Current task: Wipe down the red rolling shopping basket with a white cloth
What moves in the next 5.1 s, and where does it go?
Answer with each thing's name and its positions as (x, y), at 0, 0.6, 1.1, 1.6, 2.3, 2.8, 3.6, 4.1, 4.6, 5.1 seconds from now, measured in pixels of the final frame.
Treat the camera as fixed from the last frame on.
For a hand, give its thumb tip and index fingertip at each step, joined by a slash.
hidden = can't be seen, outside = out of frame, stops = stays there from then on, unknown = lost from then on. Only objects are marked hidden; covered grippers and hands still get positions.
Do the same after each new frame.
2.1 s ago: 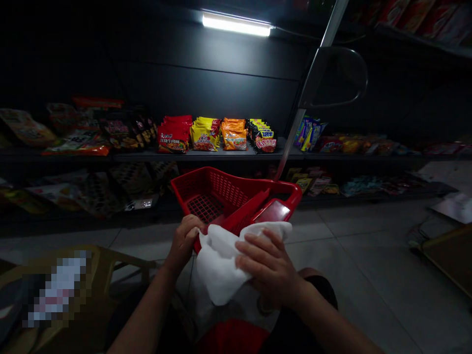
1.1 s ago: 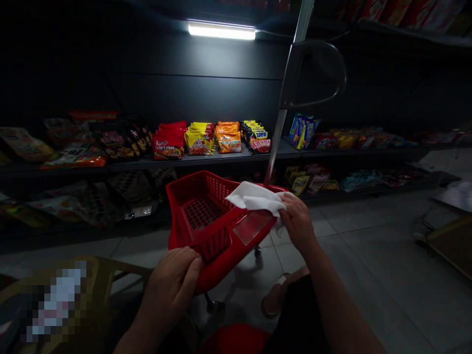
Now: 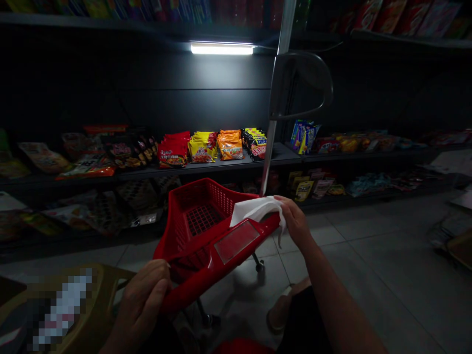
red rolling shopping basket: (212, 232) (209, 231) (207, 232) (216, 234) (203, 226) (203, 226) (207, 230) (208, 233) stops
white cloth: (257, 209) (255, 211) (274, 240) (256, 251) (227, 269) (233, 244) (230, 247) (244, 245) (250, 237) (226, 307)
left hand: (165, 277)/(165, 297) (156, 277)/(158, 296) (158, 275)/(161, 295) (174, 273)/(177, 277) (186, 282)/(189, 279) (180, 263)/(181, 268) (182, 264)/(194, 256) (176, 268)/(178, 287) (136, 273)/(163, 250) (135, 281)/(147, 240)
right hand: (282, 207)/(273, 203) (276, 204)/(269, 200) (293, 234)/(284, 226) unknown

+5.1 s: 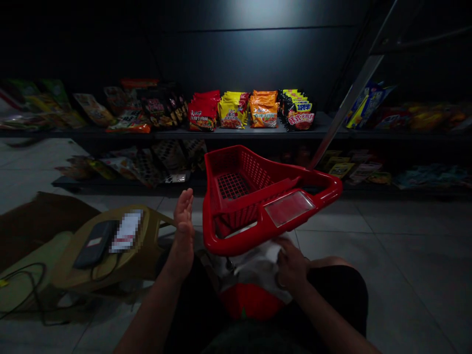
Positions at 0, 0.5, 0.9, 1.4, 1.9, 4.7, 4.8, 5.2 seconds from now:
red rolling shopping basket: (243, 197) (246, 193) (249, 192) (248, 196) (255, 195) hidden hidden (265, 197)
white cloth: (260, 264) (282, 232) (301, 205) (319, 196) (337, 214) (407, 181) (385, 201) (362, 208)
left hand: (184, 225)/(189, 192) (210, 223)/(214, 205) (231, 242)/(241, 234) (206, 236)/(215, 241) (194, 210)/(199, 214) unknown

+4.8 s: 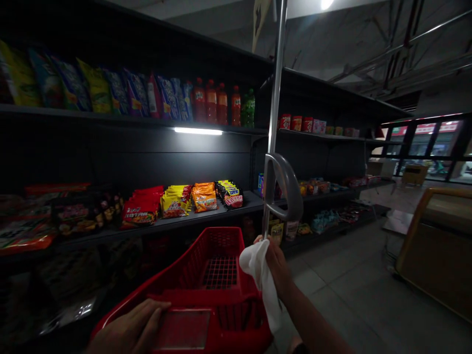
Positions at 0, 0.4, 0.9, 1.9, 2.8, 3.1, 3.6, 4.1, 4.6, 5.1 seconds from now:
red rolling shopping basket: hidden (208, 292) (206, 289) (200, 287) (205, 284) (206, 286) (208, 277) (213, 283) (223, 296) (212, 309)
white cloth: (260, 270) (255, 279) (248, 277) (216, 325) (165, 343) outside outside (232, 340) (229, 352) (225, 321)
right hand: (267, 235)/(256, 239) (260, 248)/(250, 247) (245, 268)/(252, 242) (231, 323)/(211, 315) (183, 350)/(168, 321) outside/(192, 344) outside/(216, 348) outside/(227, 340) (241, 353)/(232, 333) (236, 334)/(227, 315)

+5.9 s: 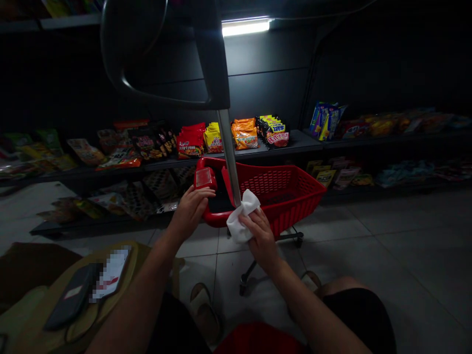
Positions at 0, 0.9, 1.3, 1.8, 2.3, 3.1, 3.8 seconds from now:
red rolling shopping basket: (260, 195) (257, 201) (260, 200) (264, 205) (263, 200) (262, 202) (257, 205)
white cloth: (241, 217) (266, 229) (266, 224) (267, 221) (275, 217) (296, 213) (286, 221)
left hand: (206, 202)/(216, 201) (216, 213)/(220, 217) (216, 211)/(218, 216) (220, 213)/(221, 213) (235, 217)/(230, 209) (228, 218)/(224, 210) (220, 216)/(215, 210)
right hand: (254, 230)/(244, 219) (259, 241)/(256, 226) (260, 237)/(263, 218) (261, 236)/(267, 217) (265, 232)/(271, 216) (288, 216)/(293, 207) (291, 226)/(289, 217)

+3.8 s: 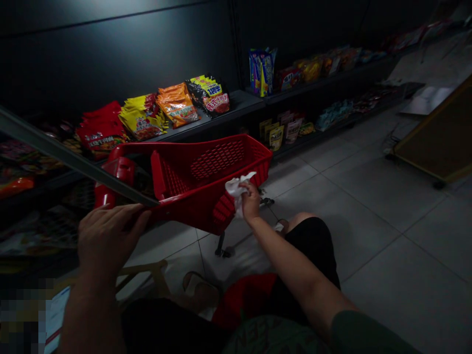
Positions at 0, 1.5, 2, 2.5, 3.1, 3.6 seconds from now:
white cloth: (238, 188) (253, 183) (228, 200) (202, 218) (199, 219) (197, 220)
left hand: (148, 213)/(142, 208) (140, 214)/(134, 208) (188, 205)/(190, 189) (175, 203)/(182, 191) stops

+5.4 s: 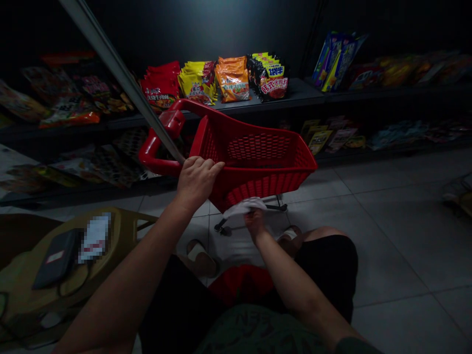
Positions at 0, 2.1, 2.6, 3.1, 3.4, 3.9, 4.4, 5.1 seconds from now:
white cloth: (245, 206) hidden hidden hidden (276, 189) (259, 188) (278, 181) (288, 184)
left hand: (217, 172)/(224, 164) (218, 177)/(227, 169) (217, 177)/(228, 168) (217, 177)/(227, 169) (216, 177)/(223, 168) (219, 176)/(226, 167) (228, 177)/(230, 158) (228, 180)/(228, 169)

